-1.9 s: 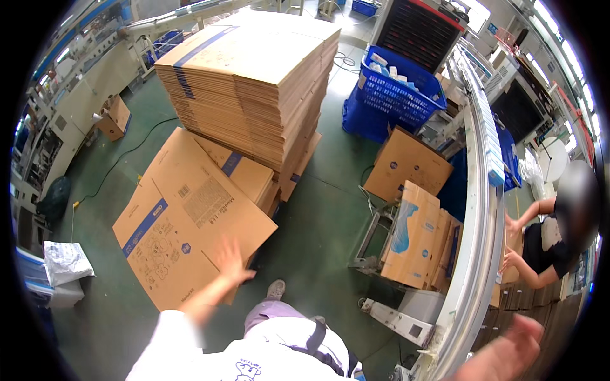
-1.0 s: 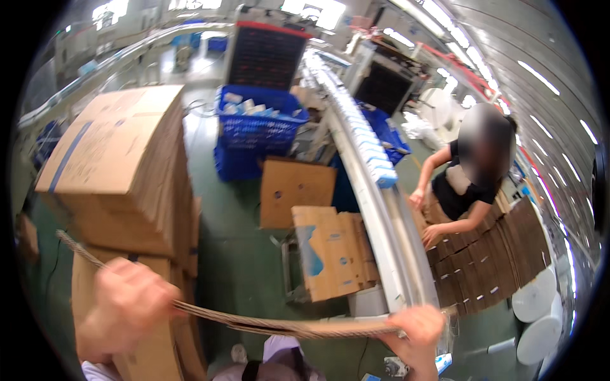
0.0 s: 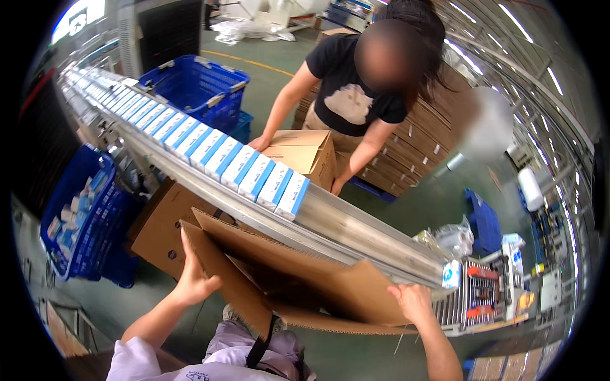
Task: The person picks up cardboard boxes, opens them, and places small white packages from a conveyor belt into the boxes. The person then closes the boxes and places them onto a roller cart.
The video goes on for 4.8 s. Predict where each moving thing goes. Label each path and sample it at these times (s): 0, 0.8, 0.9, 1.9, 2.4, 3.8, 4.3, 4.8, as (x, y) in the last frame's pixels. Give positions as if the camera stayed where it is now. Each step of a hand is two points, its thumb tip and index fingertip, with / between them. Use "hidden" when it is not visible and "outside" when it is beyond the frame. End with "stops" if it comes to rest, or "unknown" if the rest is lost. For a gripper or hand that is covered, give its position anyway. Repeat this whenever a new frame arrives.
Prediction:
brown cardboard box: (291, 281) (265, 280) (265, 278) (227, 251) (219, 253) (180, 266) stops
row of white and blue tissue packs: (243, 170) (243, 170) (243, 170) (243, 170) (243, 170) (151, 258) (169, 259) (110, 197)
row of white and blue tissue packs: hidden hidden hidden (171, 122) (171, 122) (171, 122) (171, 122) (195, 122)
left hand: (217, 276)/(182, 223) (267, 251)/(271, 223) (260, 268)/(268, 239) (168, 212)/(175, 193) (163, 222)/(165, 206) (146, 233)/(147, 230) (151, 254)/(167, 243) (176, 116)/(174, 104)
right hand: (391, 289)/(398, 287) (284, 291)/(300, 275) (294, 294)/(313, 282) (202, 241)/(217, 231) (266, 286)/(271, 282) (177, 251)/(192, 263) (171, 271)/(190, 261) (234, 141)/(263, 145)

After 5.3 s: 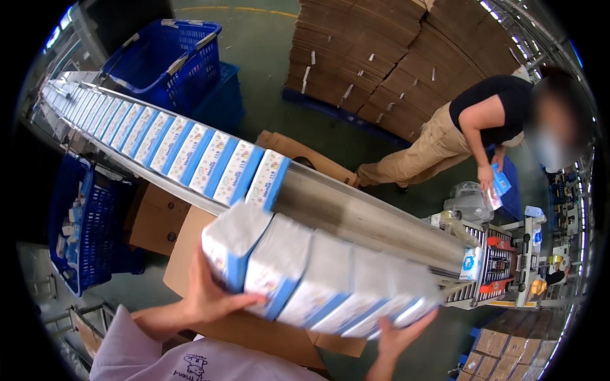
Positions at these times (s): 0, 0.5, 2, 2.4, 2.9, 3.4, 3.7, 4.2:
row of white and blue tissue packs: (319, 278) (257, 291) (223, 271) stops
row of white and blue tissue packs: (205, 157) (205, 157) (235, 180) (212, 266) (207, 244) (202, 235) (195, 230) (184, 228)
left hand: (266, 296)/(222, 225) (238, 291)/(230, 252) (162, 151)/(150, 115) (155, 240)/(146, 204) (163, 240)/(182, 213) (161, 218)/(166, 204) (149, 217)/(151, 202) (153, 205)/(132, 181)
right hand: (376, 313)/(432, 296) (270, 298)/(297, 281) (274, 205)/(340, 192) (220, 282)/(272, 277) (184, 255)/(202, 221) (174, 237)/(198, 236) (171, 226)/(195, 220) (130, 213)/(143, 203)

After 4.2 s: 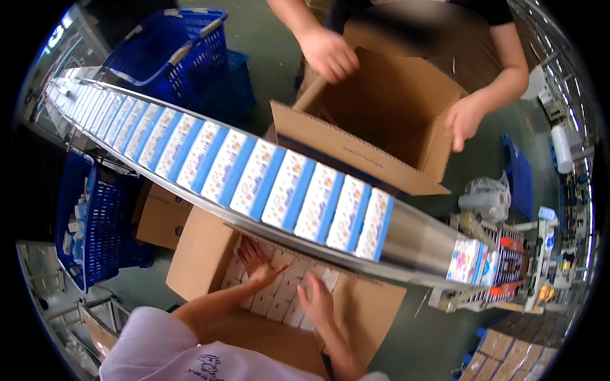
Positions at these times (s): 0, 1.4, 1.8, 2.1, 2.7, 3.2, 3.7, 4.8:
row of white and blue tissue packs: (291, 269) (260, 255) (260, 255) (260, 255) (260, 255) (260, 255) hidden hidden
row of white and blue tissue packs: (300, 195) (229, 326) (231, 317) (197, 309) stops
row of white and blue tissue packs: (164, 136) (164, 136) (164, 136) (178, 140) (132, 186) (158, 266) (102, 241) (28, 208)
left hand: (286, 264)/(249, 240) (182, 290)/(168, 272) (190, 300)/(179, 285) (127, 142)/(111, 120) (60, 178)/(72, 127) (133, 236)/(141, 229) (84, 218)/(92, 189) (48, 101)/(47, 101)
right hand: (299, 290)/(311, 277) (244, 328)/(273, 329) (230, 320)/(246, 312) (209, 255)/(233, 231) (149, 272)/(267, 281) (181, 265)/(206, 276) (122, 246)/(129, 234) (48, 137)/(54, 133)

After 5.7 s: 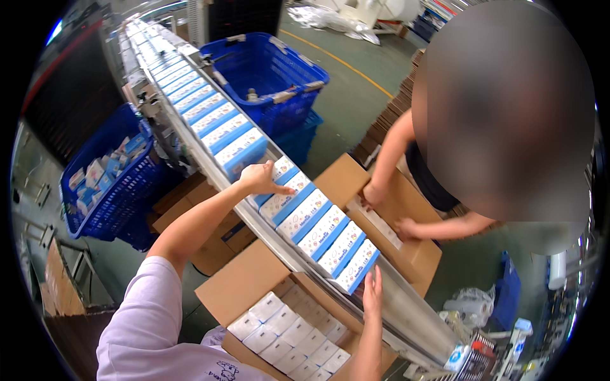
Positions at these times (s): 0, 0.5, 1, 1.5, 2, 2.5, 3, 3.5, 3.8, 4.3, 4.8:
brown cardboard box: (291, 329) (291, 329) (291, 329) (291, 329) (292, 334) (296, 331) (281, 317) (317, 336) outside outside outside
row of white and blue tissue packs: (315, 224) (357, 292) (314, 329) (323, 324) (315, 314) hidden hidden hidden hidden hidden hidden
left hand: (291, 194)/(271, 169) (305, 283)/(295, 203) (281, 323)/(287, 280) (299, 317)/(292, 290) (220, 239)/(220, 244) (300, 324)/(315, 306) (261, 337)/(277, 329) (294, 314)/(297, 314) outside/(326, 379) outside (458, 367)/(444, 364)
right hand: (368, 273)/(375, 268) (394, 359)/(442, 358) (326, 362)/(365, 347) (338, 347)/(362, 348) outside/(369, 375) (300, 365)/(316, 354) (340, 358)/(349, 361) (367, 367)/(370, 365) outside outside outside

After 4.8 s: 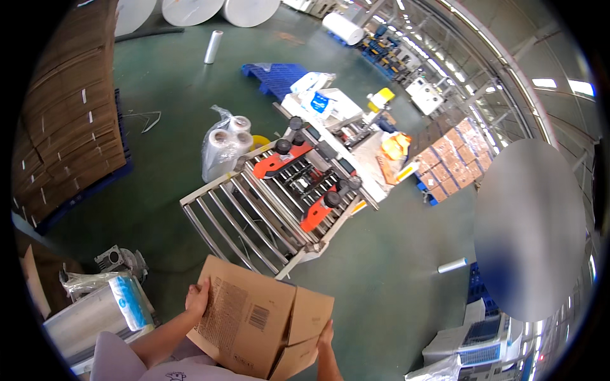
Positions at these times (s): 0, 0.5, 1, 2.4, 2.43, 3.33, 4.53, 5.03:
brown cardboard box: (262, 319) (268, 225) (272, 194) hidden hidden hidden hidden hidden
left hand: (205, 280)/(199, 288) (226, 243)/(220, 249) (242, 206)/(222, 202) outside outside unknown
right hand: (330, 317)/(320, 318) (291, 184)/(297, 191) (274, 184)/(281, 170) (185, 324)/(181, 322) (180, 328)/(176, 325) unknown

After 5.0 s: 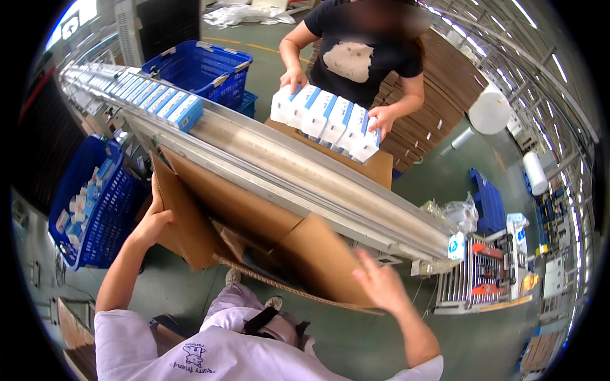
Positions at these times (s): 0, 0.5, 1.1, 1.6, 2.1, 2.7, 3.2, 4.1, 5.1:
brown cardboard box: (262, 243) (271, 247) (230, 241) (274, 240) (262, 242) (263, 246) (268, 248) (266, 227) (234, 241)
left hand: (174, 216)/(161, 168) (275, 276)/(294, 252) (193, 198)/(190, 177) (206, 206)/(211, 222) (195, 201)/(199, 201) (208, 249)/(208, 220) (214, 243)/(221, 220) (221, 247)/(223, 222) (178, 245)/(178, 212)
right hand: (357, 272)/(361, 253) (292, 332)/(295, 312) (273, 268)/(283, 253) (211, 240)/(234, 215) (327, 272)/(343, 263) (309, 264)/(320, 268) (316, 280)/(327, 286) (298, 253)/(307, 235) (277, 291)/(293, 273)

